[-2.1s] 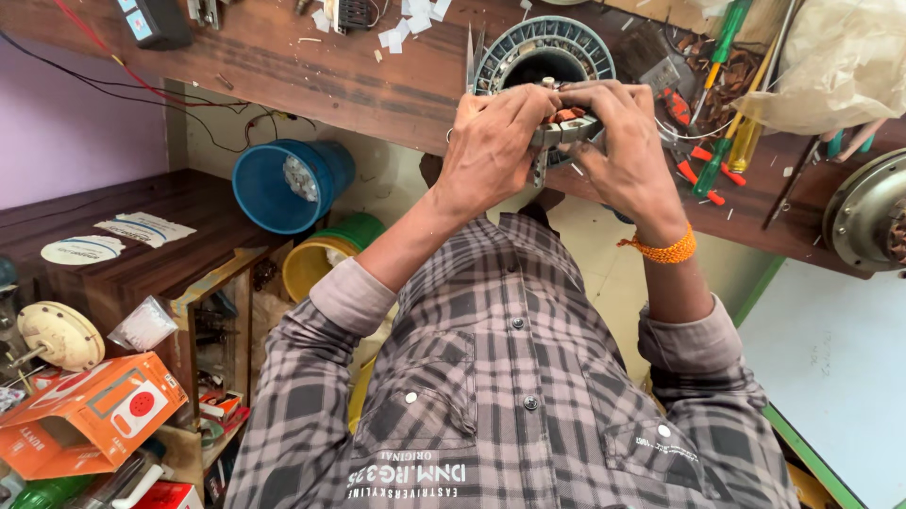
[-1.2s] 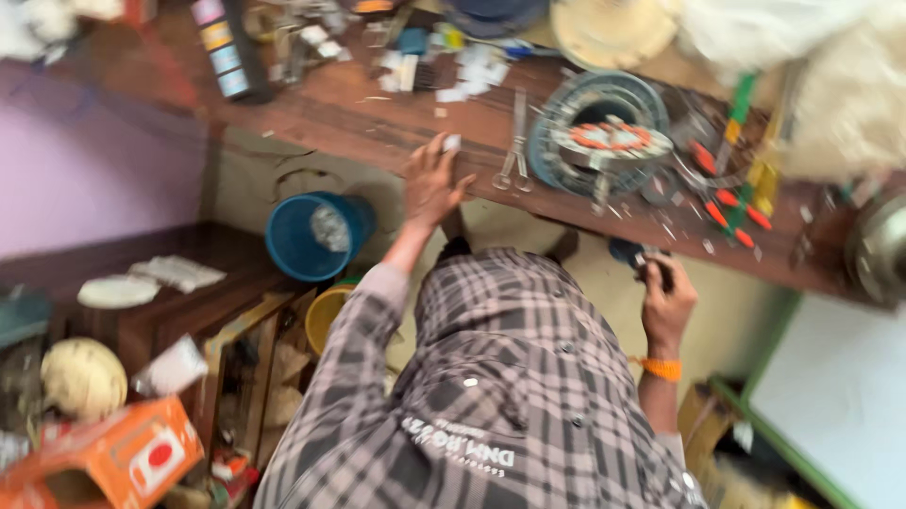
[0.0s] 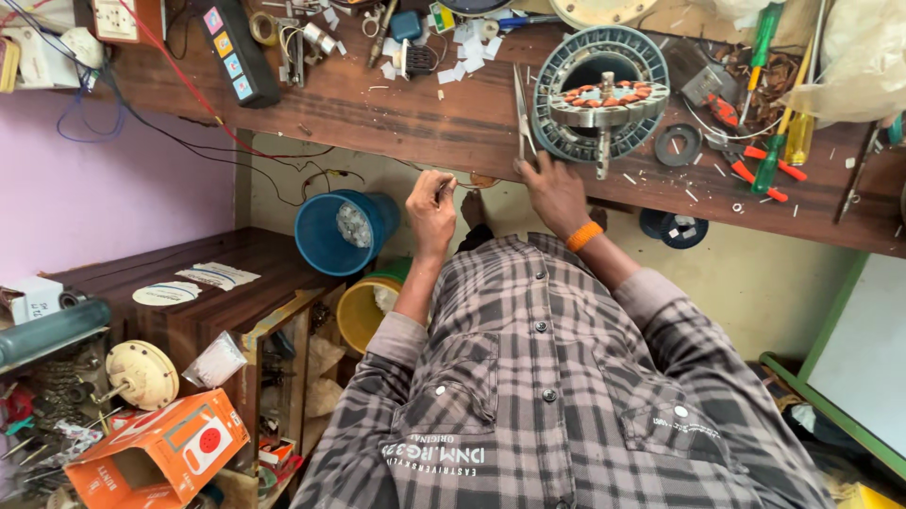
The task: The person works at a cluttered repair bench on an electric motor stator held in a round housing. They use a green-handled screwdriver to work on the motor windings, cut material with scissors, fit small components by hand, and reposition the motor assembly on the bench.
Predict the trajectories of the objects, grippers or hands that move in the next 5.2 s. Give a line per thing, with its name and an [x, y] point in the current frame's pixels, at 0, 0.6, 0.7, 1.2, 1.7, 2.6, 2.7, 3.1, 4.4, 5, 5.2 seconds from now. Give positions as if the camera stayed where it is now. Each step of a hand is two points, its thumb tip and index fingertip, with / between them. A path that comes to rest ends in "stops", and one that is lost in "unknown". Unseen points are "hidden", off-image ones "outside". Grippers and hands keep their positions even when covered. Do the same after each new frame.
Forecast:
steel scissors: [524, 124] [516, 187] [504, 187] [474, 207] [491, 204] [595, 169] [594, 183] [600, 188] [565, 186] [538, 211] [535, 212]
small white insulation paper piece: [449, 182] [473, 159] [474, 158] [476, 158] [491, 155] [529, 204] [527, 214] hidden [542, 175] [522, 151] [522, 150]
left hand: [452, 180]/[449, 181] [467, 160]/[468, 157] [469, 157]/[468, 153] [468, 148]/[472, 147] [481, 146]/[485, 146] [525, 205]/[516, 137] [530, 216]/[532, 159] [542, 234]/[572, 189] [534, 170]/[535, 159] [512, 141]/[518, 137] [510, 141]/[516, 136]
right hand: [526, 177]/[522, 165] [537, 224]/[532, 209] [527, 230]/[523, 219] [520, 258]/[502, 238] [534, 259]/[520, 241] [551, 203]/[554, 168] [548, 213]/[551, 188] [563, 233]/[571, 205] [561, 246]/[548, 220] [560, 278]/[539, 253] [559, 279]/[540, 253]

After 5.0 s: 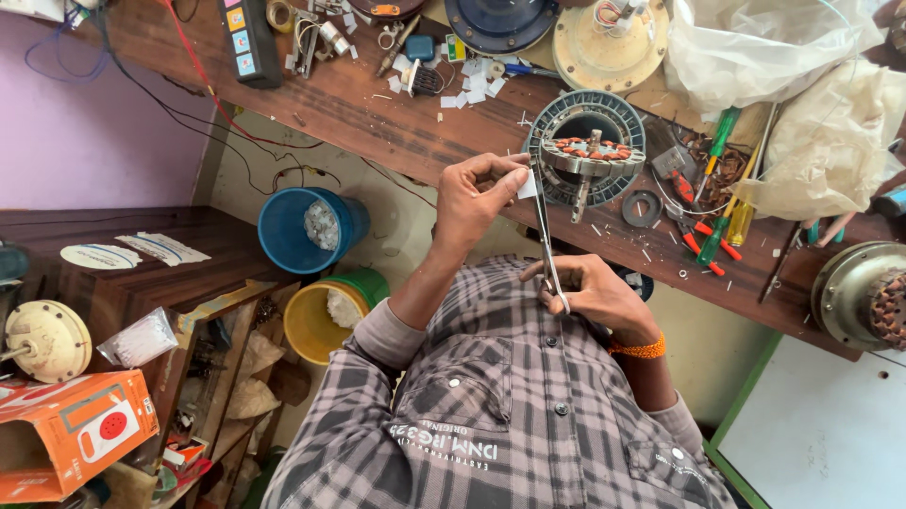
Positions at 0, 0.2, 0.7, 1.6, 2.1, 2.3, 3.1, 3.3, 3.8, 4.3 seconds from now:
steel scissors: [545, 238] [546, 236] [547, 240] [583, 215] [552, 227] [554, 229] [559, 227] [559, 225] [545, 213] [508, 145]
small white insulation paper piece: [527, 184] [527, 183] [525, 182] [520, 156] [536, 175] [541, 181] [544, 179] [544, 177] [525, 166] [489, 165]
left hand: [520, 173]/[525, 171] [518, 172]/[523, 169] [517, 171]/[520, 170] [512, 156]/[508, 145] [528, 168]/[533, 158] [532, 172]/[536, 166] [539, 171]/[543, 168] [540, 169]/[543, 167] [521, 159]/[526, 155] [474, 168]/[482, 163]
right hand: [542, 309]/[524, 282] [541, 309]/[526, 282] [544, 307]/[540, 291] [550, 286]/[547, 262] [540, 310]/[526, 258] [540, 307]/[529, 262] [545, 300]/[537, 259] [544, 297]/[540, 260] [539, 279]/[541, 269] [523, 189]/[528, 177]

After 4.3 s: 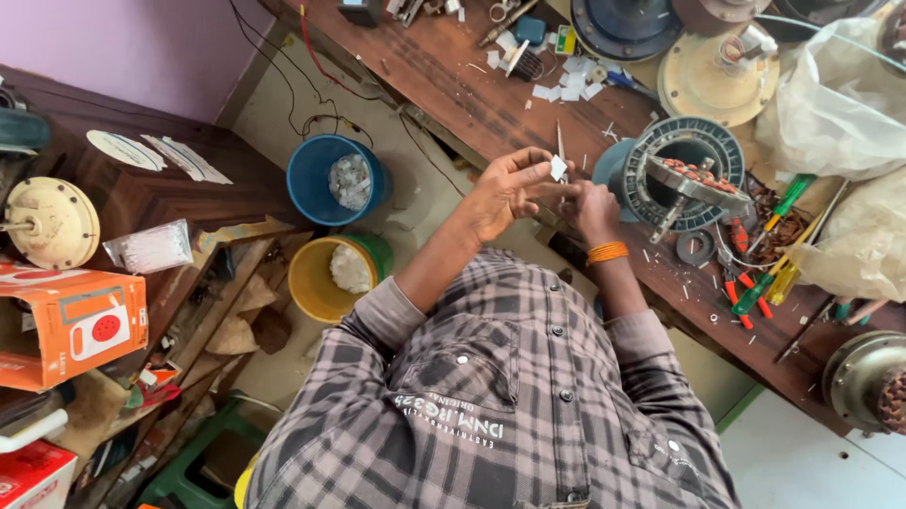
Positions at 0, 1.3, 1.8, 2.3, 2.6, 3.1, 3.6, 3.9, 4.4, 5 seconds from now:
copper-wound motor stator with shaft: [697, 185] [697, 185] [697, 185] [697, 185] [697, 185] [697, 185] [697, 185] [697, 185] [697, 185] [692, 158]
small white insulation paper piece: [558, 167] [583, 252] [615, 252] [618, 248] [603, 254] [607, 242] [609, 256] [616, 265] [624, 260] [704, 238]
left hand: [543, 165]/[550, 163] [583, 246]/[573, 246] [611, 255]/[617, 243] [608, 241]/[608, 237] [596, 250]/[593, 249] [608, 242]/[606, 237] [614, 256]/[608, 245] [610, 276]/[621, 256] [618, 271]/[630, 252] [676, 177]/[719, 127]
right hand: [564, 200]/[572, 189] [596, 257]/[595, 249] [618, 249]/[631, 244] [620, 249]/[625, 245] [611, 260]/[616, 251] [612, 244]/[609, 234] [604, 257]/[610, 248] [619, 260]/[618, 260] [623, 262]/[619, 260] [711, 235]/[710, 234]

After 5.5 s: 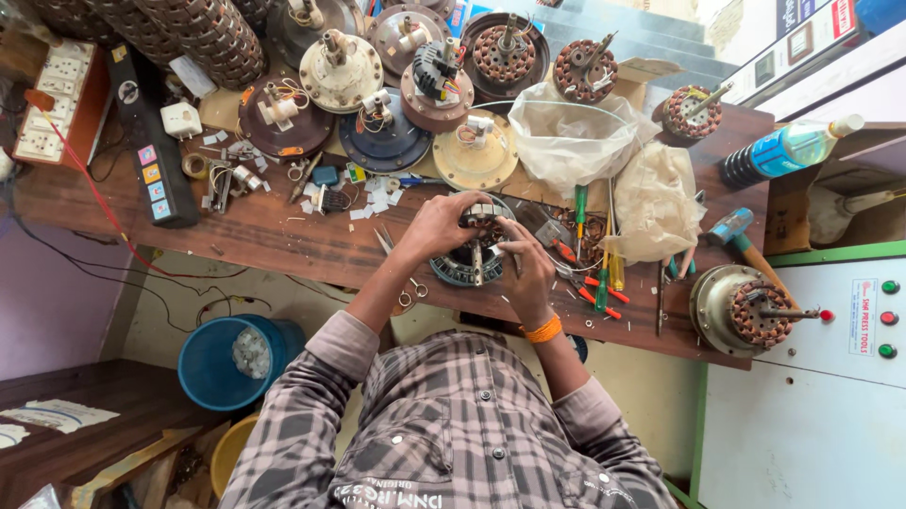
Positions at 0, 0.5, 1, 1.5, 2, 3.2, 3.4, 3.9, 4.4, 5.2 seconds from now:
copper-wound motor stator with shaft: [480, 221] [479, 220] [477, 223] [469, 227] [470, 222] [470, 232] [463, 229] [464, 222] [476, 223] [473, 216]
small white insulation paper piece: [495, 250] [487, 250] [483, 248] [481, 255] [477, 255] [468, 266] [476, 257] [497, 234] [527, 232] [531, 243]
left hand: [486, 232]/[490, 200] [484, 228]/[486, 202] [480, 235]/[488, 202] [475, 238]/[485, 212] [474, 233]/[482, 209] [467, 241]/[466, 225] [463, 239]/[462, 222] [459, 233]/[457, 214] [476, 236]/[474, 214] [473, 232]/[471, 208]
right hand: [502, 247]/[505, 247] [493, 253]/[496, 248] [490, 249]/[493, 240] [486, 254]/[489, 250] [485, 257]/[485, 250] [476, 265]/[478, 263] [471, 260]/[472, 255] [503, 238]/[502, 239] [530, 229]/[534, 225] [529, 241]/[532, 237]

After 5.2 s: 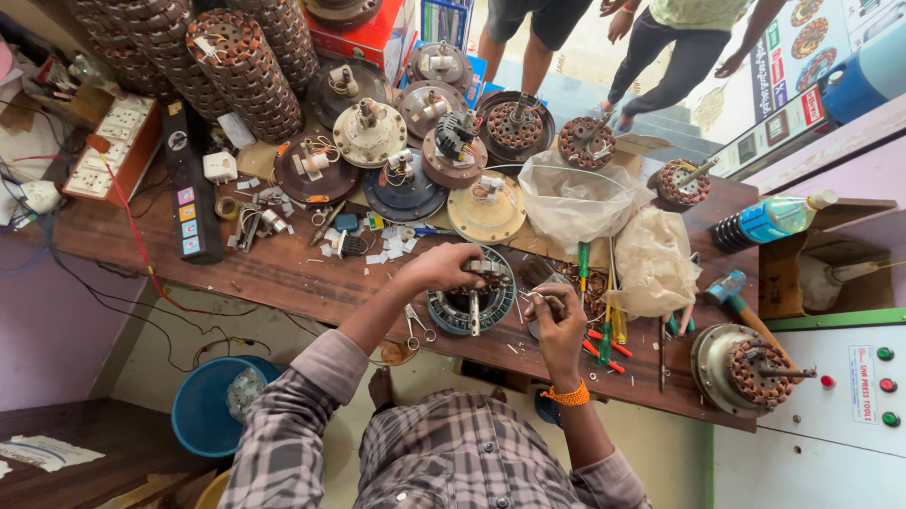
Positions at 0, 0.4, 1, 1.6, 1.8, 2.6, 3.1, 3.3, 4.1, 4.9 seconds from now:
copper-wound motor stator with shaft: [481, 270] [478, 268] [483, 278] [499, 284] [508, 289] [513, 287] [515, 285] [517, 287] [518, 276] [502, 286]
small white insulation paper piece: [537, 298] [540, 304] [500, 284] [500, 288] [508, 293] [506, 291] [507, 287] [507, 288] hidden hidden
left hand: [480, 286]/[479, 263] [481, 279]/[480, 254] [484, 287]/[490, 266] [487, 298]/[481, 284] [484, 301]/[483, 291] [501, 298]/[493, 286] [496, 295]/[495, 283] [501, 297]/[499, 284] [508, 292]/[502, 276] [484, 295]/[490, 274]
right hand: [535, 296]/[538, 292] [547, 302]/[551, 300] [507, 290]/[509, 284] [512, 291]/[513, 284] [516, 295]/[518, 290] [514, 295]/[511, 291] [525, 302]/[508, 289] [524, 299]/[513, 290] [522, 291]/[506, 280] [517, 306]/[497, 285]

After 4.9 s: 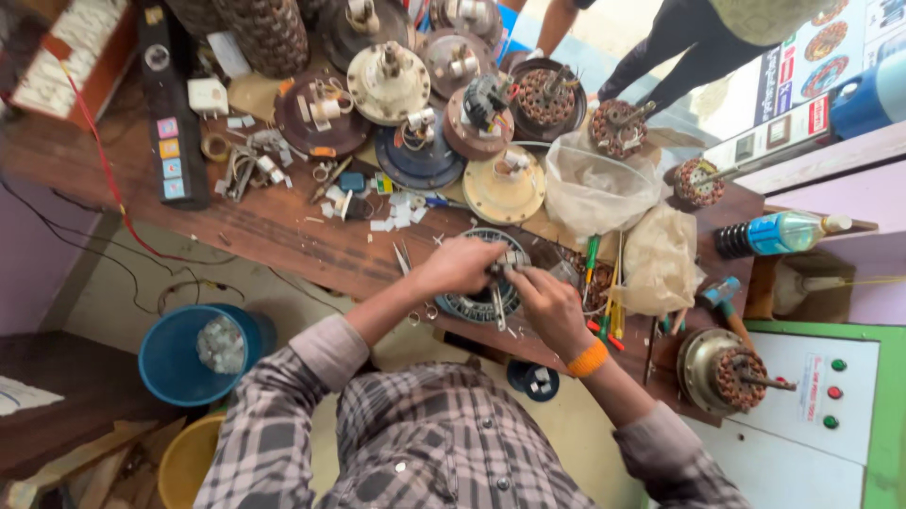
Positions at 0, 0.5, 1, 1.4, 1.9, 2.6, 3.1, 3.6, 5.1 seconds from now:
copper-wound motor stator with shaft: [504, 264] [500, 254] [489, 261] [493, 260] [466, 258] [421, 238] hidden hidden hidden
left hand: [490, 274]/[498, 254] [480, 266]/[492, 249] [473, 273]/[496, 250] [482, 275]/[501, 249] [460, 281]/[494, 253] [423, 391]/[426, 386] [424, 454]/[414, 448] outside outside
right hand: [525, 291]/[510, 269] [516, 280]/[504, 262] [519, 300]/[507, 276] [507, 283]/[500, 271] [520, 329]/[517, 328] outside outside outside unknown

